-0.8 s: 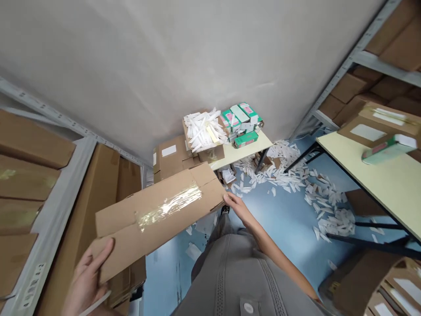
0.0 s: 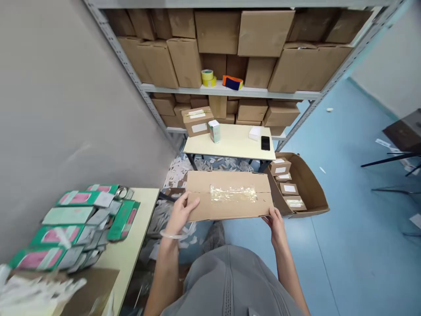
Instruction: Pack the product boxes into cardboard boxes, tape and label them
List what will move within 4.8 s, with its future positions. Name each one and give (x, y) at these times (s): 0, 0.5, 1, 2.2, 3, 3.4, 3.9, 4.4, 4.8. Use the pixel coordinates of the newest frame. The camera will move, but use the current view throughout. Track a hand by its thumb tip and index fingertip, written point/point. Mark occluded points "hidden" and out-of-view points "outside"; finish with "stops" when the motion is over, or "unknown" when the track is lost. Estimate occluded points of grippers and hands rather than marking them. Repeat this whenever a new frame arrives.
long brown cardboard box: (229, 195) (220, 147) (212, 133) (220, 128) (222, 130) (226, 129) (231, 122) (232, 121) (233, 124)
left hand: (201, 199)/(199, 196) (221, 138)/(226, 138) (240, 125)/(242, 125) (249, 122)/(251, 120) (199, 129)/(197, 130) (203, 126)/(202, 128) (209, 114)/(208, 115) (212, 118)/(211, 117) (219, 125)/(218, 125)
right hand: (270, 208)/(267, 208) (254, 159)/(261, 158) (244, 125)/(240, 128) (248, 118)/(250, 118) (249, 120)/(251, 119) (252, 120)/(253, 119) (253, 117)/(255, 114) (249, 117)/(253, 114) (245, 122)/(249, 122)

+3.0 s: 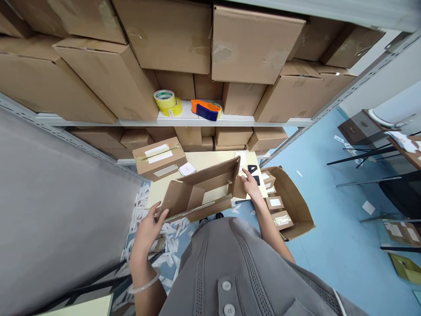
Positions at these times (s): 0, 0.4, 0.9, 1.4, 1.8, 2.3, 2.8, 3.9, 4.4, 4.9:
long brown cardboard box: (203, 191) (209, 190) (214, 180) (216, 179) (217, 179) (220, 183) stops
left hand: (164, 208)/(160, 202) (170, 202)/(170, 198) (179, 181)/(177, 176) (185, 185)/(182, 177) (198, 190)/(194, 183) (207, 210)/(205, 195) (200, 191)/(198, 184) (219, 195)/(217, 179) (223, 202)/(220, 182) (220, 201)/(218, 181)
right hand: (241, 176)/(241, 168) (244, 175)/(244, 168) (246, 171)/(246, 162) (240, 174)/(243, 163) (235, 178)/(238, 171) (238, 188)/(238, 184) (245, 183)/(246, 175) (228, 194)/(230, 182) (219, 147)/(219, 136) (206, 115)/(207, 112)

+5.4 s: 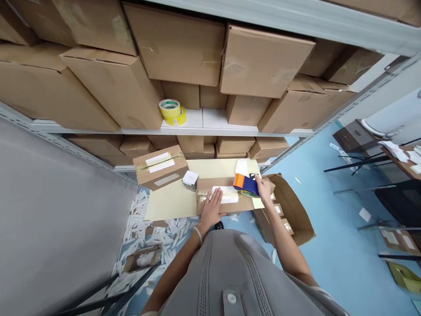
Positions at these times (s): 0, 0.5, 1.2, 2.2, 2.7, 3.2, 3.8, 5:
orange and blue tape dispenser: (247, 183) (243, 189) (243, 190) (221, 193) (221, 193) (219, 192) (220, 192) (266, 185)
left hand: (226, 212)/(223, 192) (226, 194)/(224, 187) (233, 191)/(234, 186) (192, 201)/(188, 200) (199, 198)/(195, 198) (207, 206)/(199, 194) (220, 205)/(209, 189) (220, 204)/(209, 188)
right hand: (255, 174)/(260, 186) (251, 178)/(257, 189) (252, 179)/(257, 189) (226, 181)/(232, 192) (226, 180)/(232, 191) (225, 179)/(230, 190) (222, 179)/(228, 189) (268, 175)/(275, 181)

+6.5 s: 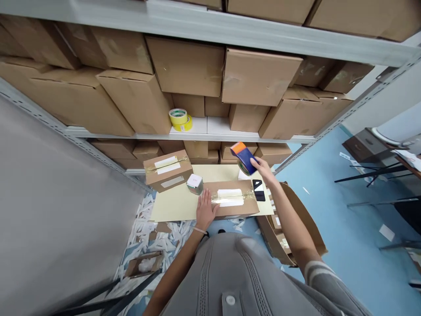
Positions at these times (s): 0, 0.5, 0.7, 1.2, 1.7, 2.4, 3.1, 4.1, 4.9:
long brown cardboard box: (230, 199) (230, 199) (230, 199) (228, 198) (227, 199) (232, 202) (241, 182) (233, 190) (231, 192)
orange and blue tape dispenser: (244, 157) (206, 125) (208, 126) stops
left hand: (219, 204)/(211, 191) (217, 203)/(211, 190) (217, 203)/(210, 190) (217, 203)/(210, 190) (206, 197)/(201, 192) (205, 196)/(205, 192) (202, 179)/(213, 181) (207, 190)/(206, 194) (224, 206)/(229, 193)
right hand: (252, 158)/(248, 160) (209, 127)/(210, 125) (217, 130)/(219, 123) (251, 186)/(253, 185) (249, 186)/(250, 188) (263, 190)/(258, 192) (293, 185)/(277, 180) (267, 195)/(259, 194) (248, 186)/(253, 180)

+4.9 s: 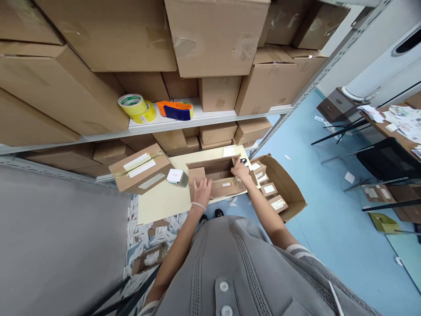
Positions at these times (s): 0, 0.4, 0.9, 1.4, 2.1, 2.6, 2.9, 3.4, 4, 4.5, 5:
green and pink product box: (178, 177) (178, 177) (178, 177) (178, 177) (178, 177) (178, 177) (178, 177) (178, 177) (178, 177) (177, 176) (165, 183)
left hand: (211, 194)/(213, 180) (207, 195)/(213, 194) (206, 204)/(214, 197) (215, 207)/(211, 195) (198, 194)/(185, 184) (195, 189)/(180, 183) (195, 189)/(180, 183) (194, 191)/(181, 184) (182, 187)/(174, 179) (177, 186)/(180, 169) (165, 188)/(162, 175)
right hand: (232, 170)/(236, 162) (245, 166)/(245, 163) (238, 179)/(237, 165) (228, 195)/(238, 174) (227, 199)/(237, 176) (227, 198)/(237, 176) (227, 198)/(236, 175) (230, 197)/(235, 177) (234, 196)/(236, 177) stops

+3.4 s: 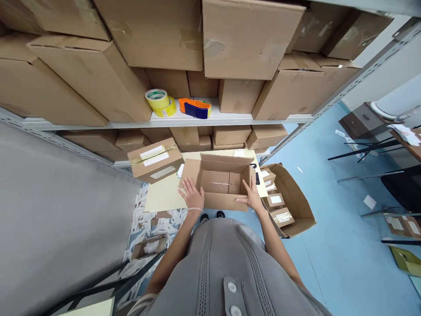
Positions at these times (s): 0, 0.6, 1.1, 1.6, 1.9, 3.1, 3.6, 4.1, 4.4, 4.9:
green and pink product box: (181, 171) (181, 171) (186, 171) (175, 176) (161, 182) (215, 175) (220, 179) (222, 182) stops
left hand: (201, 188)/(189, 179) (190, 182)/(183, 174) (185, 181)/(190, 165) (175, 181)/(173, 168) (163, 184)/(155, 174) (209, 183)/(195, 167) unknown
right hand: (235, 200)/(243, 180) (240, 200)/(244, 180) (239, 199)/(244, 182) (239, 199)/(243, 183) (239, 199)/(243, 183) (238, 199)/(243, 182) (237, 201)/(243, 181) (238, 201)/(244, 178) (238, 200)/(247, 176) (245, 183)/(253, 172)

